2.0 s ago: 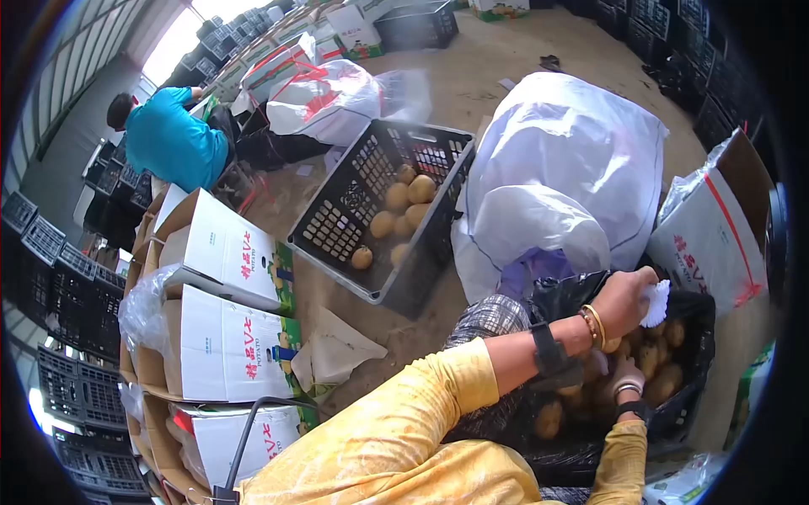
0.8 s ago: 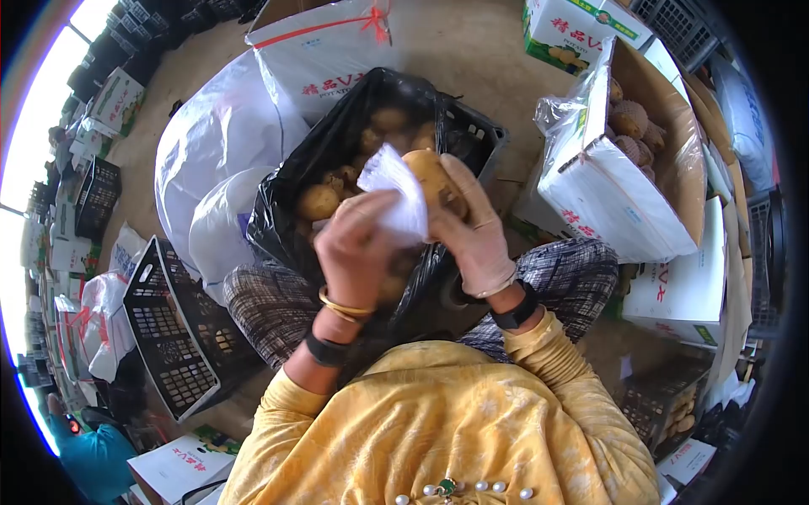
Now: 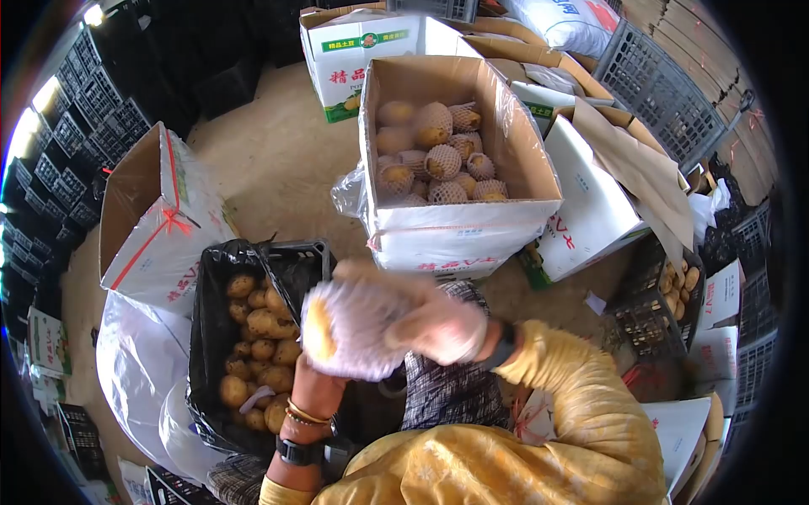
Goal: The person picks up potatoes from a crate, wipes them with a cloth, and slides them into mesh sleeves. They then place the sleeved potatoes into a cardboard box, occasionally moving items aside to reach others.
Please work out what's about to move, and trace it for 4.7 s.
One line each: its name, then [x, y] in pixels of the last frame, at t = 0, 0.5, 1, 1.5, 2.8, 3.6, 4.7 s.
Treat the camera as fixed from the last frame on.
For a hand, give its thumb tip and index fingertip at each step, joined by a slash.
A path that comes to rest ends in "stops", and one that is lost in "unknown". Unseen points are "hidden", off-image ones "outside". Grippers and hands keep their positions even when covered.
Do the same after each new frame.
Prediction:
yellow potato: [350, 328] [416, 135] hidden hidden hidden hidden hidden
foam mesh sleeve: [358, 330] [416, 135] hidden hidden hidden hidden hidden
yellow potato: hidden hidden hidden hidden [258, 392] [325, 374] hidden
foam mesh sleeve: [257, 399] [257, 399] [269, 388] [202, 391] [240, 386] [327, 370] hidden
left hand: [334, 345]/[341, 336] [230, 362]/[227, 355] [258, 390]/[248, 384] [191, 409]/[184, 397] [233, 407]/[225, 395] [298, 358]/[319, 345] [264, 326]/[256, 301]
right hand: [391, 342]/[346, 267] [413, 151]/[411, 137] [243, 359]/[242, 348] [267, 389]/[263, 361] [256, 394]/[250, 356] [347, 361]/[306, 325] [339, 252]/[326, 241]

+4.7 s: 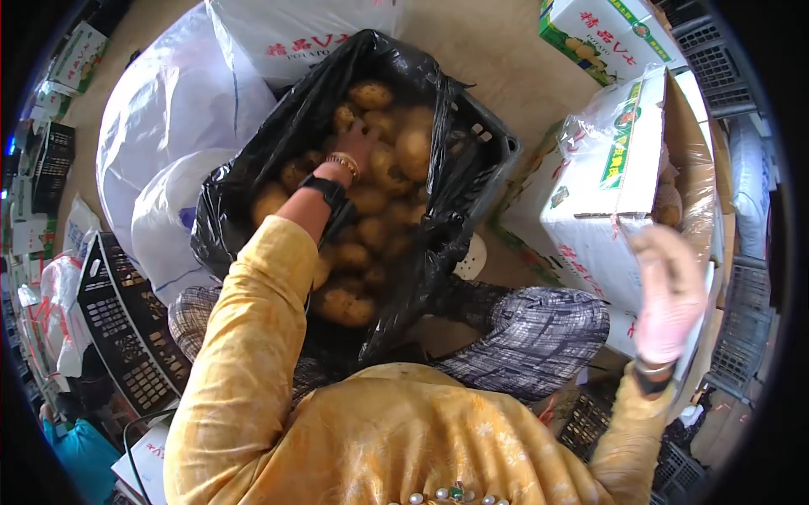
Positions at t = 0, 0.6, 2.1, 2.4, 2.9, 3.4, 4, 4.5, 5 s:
large long potato: hidden [378, 200] [378, 240] [373, 242] [375, 284] [503, 289] [488, 302] [442, 314] [451, 302]
bunch of foam mesh sleeves: hidden hidden hidden hidden [210, 277] [243, 212] [336, 191] stops
foam mesh sleeve: hidden hidden hidden hidden hidden hidden [317, 171] [357, 265] [422, 328]
left hand: [368, 159]/[381, 127] [387, 252]/[341, 215] [241, 200]/[235, 197] [223, 204]/[219, 200] [184, 272]/[185, 263] [221, 233]/[220, 225] [339, 195]/[311, 179] [357, 276]/[371, 261] [414, 331]/[420, 328]
right hand: [649, 254]/[649, 231] [421, 307]/[435, 220] [386, 247]/[384, 244] [378, 253]/[383, 240] [411, 307]/[377, 272] [548, 338]/[496, 285] [527, 353]/[498, 276] [449, 377]/[482, 274] [445, 339]/[486, 267]

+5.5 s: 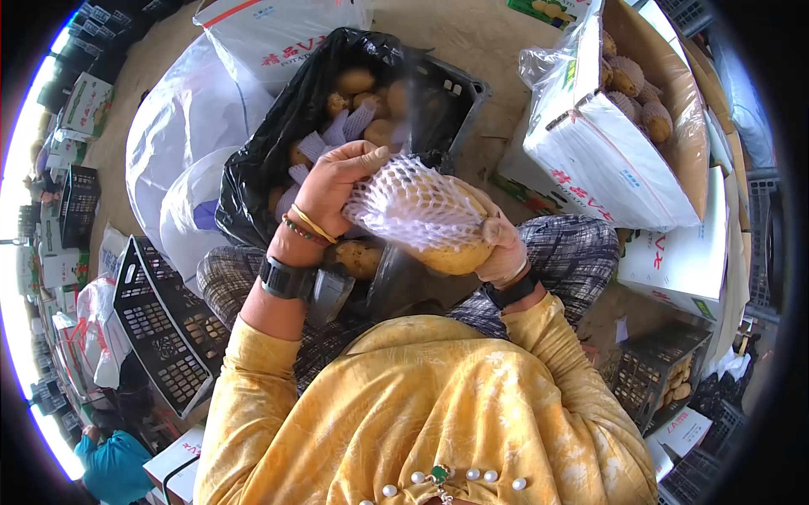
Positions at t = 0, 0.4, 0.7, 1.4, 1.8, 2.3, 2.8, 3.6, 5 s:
large long potato: [436, 225] [451, 234] [447, 246] [724, 99] [658, 81] hidden hidden hidden [660, 88]
foam mesh sleeve: [415, 206] [441, 216] [442, 236] [729, 90] [659, 79] hidden hidden hidden [660, 88]
foam mesh sleeve: hidden hidden hidden hidden hidden hidden [291, 121] [258, 161] [412, 232]
left hand: [381, 147]/[389, 157] [413, 154]/[419, 170] [398, 201]/[417, 199] [407, 163]/[415, 159] [339, 148]/[340, 143] [339, 198]/[335, 158] [293, 153]/[305, 129] [250, 141]/[232, 132] [371, 160]/[399, 166]
right hand: [490, 228]/[443, 181] [518, 229]/[453, 205] [518, 238]/[457, 219] unknown

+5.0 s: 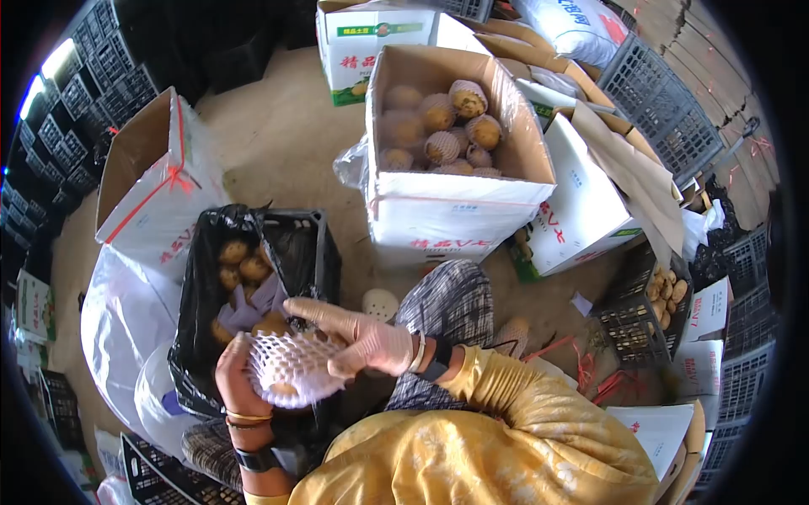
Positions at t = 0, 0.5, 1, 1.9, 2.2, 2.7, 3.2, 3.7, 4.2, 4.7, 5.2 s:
yellow potato: [296, 367] [516, 105] [465, 138] hidden hidden hidden hidden hidden hidden hidden hidden
foam mesh sleeve: [295, 366] [521, 107] [464, 137] hidden hidden hidden hidden hidden hidden hidden hidden
large potato with dark patch: hidden hidden hidden hidden hidden hidden hidden [216, 348] [244, 334] [272, 333] [287, 322]
foam mesh sleeve: hidden hidden hidden [232, 343] [201, 325] [167, 335] [170, 340] [192, 327] [228, 360] [256, 338] [302, 321]
left hand: [239, 333]/[257, 329] [250, 337]/[248, 328] [268, 361]/[261, 352] [219, 349]/[222, 337] [183, 337]/[190, 329] [161, 358]/[157, 332] [164, 342]/[167, 336] [184, 339]/[182, 329] [249, 374]/[236, 363] [232, 337]/[233, 329] [271, 330]/[277, 315]
right hand: [332, 373]/[289, 311] [515, 133]/[505, 94] [504, 160]/[505, 158] [427, 198]/[420, 186] [357, 131]/[346, 120] [263, 256]/[257, 245] [278, 276]/[269, 265] [226, 338]/[217, 329] [266, 384]/[255, 308] [297, 330]/[283, 296] [323, 297]/[291, 305]

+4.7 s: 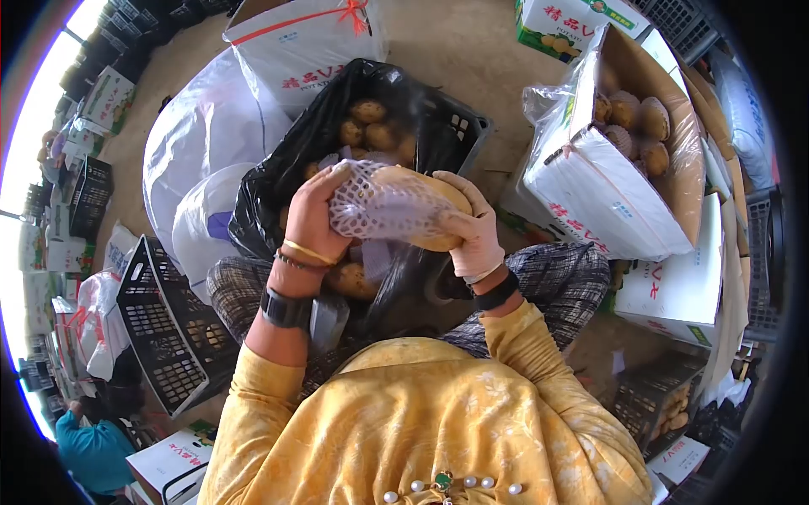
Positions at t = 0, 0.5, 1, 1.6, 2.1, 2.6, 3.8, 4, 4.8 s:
large potato with dark patch: [404, 207] [420, 203] [393, 239] [727, 112] [637, 140] hidden hidden hidden [647, 177]
foam mesh sleeve: [386, 202] [437, 211] [407, 246] [727, 103] [637, 139] hidden hidden hidden [647, 173]
scarred yellow potato: hidden hidden hidden hidden hidden hidden [317, 187] [348, 193] [535, 242]
foam mesh sleeve: hidden hidden hidden hidden hidden [342, 174] [257, 198] [313, 180] [520, 240]
left hand: [360, 187]/[365, 179] [392, 203]/[406, 191] [329, 200]/[368, 190] [336, 171]/[352, 161] [347, 175]/[353, 172] [331, 188]/[334, 181] [251, 202]/[238, 200] [309, 207]/[297, 180] [487, 165]/[496, 178]
right hand: [439, 218]/[437, 176] [479, 202]/[438, 190] [408, 297]/[445, 172] [716, 113]/[725, 100] [626, 152]/[650, 131] [634, 154]/[644, 140] [315, 191]/[305, 174] [341, 214]/[350, 156] [600, 284]/[571, 182]

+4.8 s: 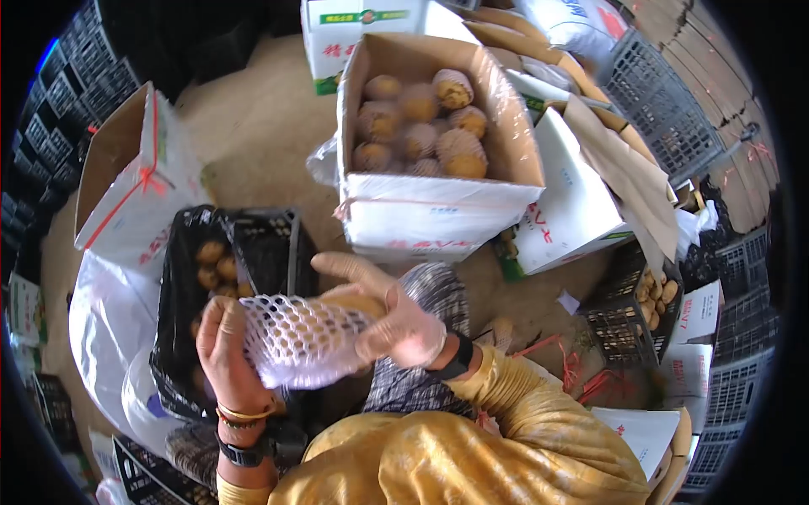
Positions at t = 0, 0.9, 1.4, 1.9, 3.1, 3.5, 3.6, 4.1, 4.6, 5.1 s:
scarred yellow potato: [319, 333] [415, 104] hidden hidden [433, 117] [433, 117] [433, 117] [433, 117] hidden hidden
foam mesh sleeve: [303, 341] [414, 102] hidden hidden [433, 117] [433, 117] [433, 117] [433, 117] hidden hidden
yellow potato: [240, 385] [240, 385] [241, 387] [224, 367] [227, 342] [247, 327] [249, 338] [311, 330] [373, 55] hidden
foam mesh sleeve: hidden hidden hidden hidden [197, 343] [241, 358] [236, 362] [298, 336] [371, 52] hidden
left hand: [236, 307]/[245, 315] [223, 298]/[224, 293] [242, 381]/[233, 368] [227, 370]/[209, 356] [202, 356]/[200, 339] [231, 370]/[232, 358] [204, 349]/[208, 345] [264, 291]/[283, 289] [200, 299]/[201, 295] [222, 336]/[220, 328]
right hand: [368, 351]/[321, 262] [423, 115]/[412, 86] [259, 166]/[251, 148] [202, 366]/[218, 349] [243, 355]/[230, 303] [253, 359]/[249, 302] [271, 354]/[258, 303] [335, 333]/[286, 293] [364, 68]/[377, 45] [367, 55]/[360, 39]

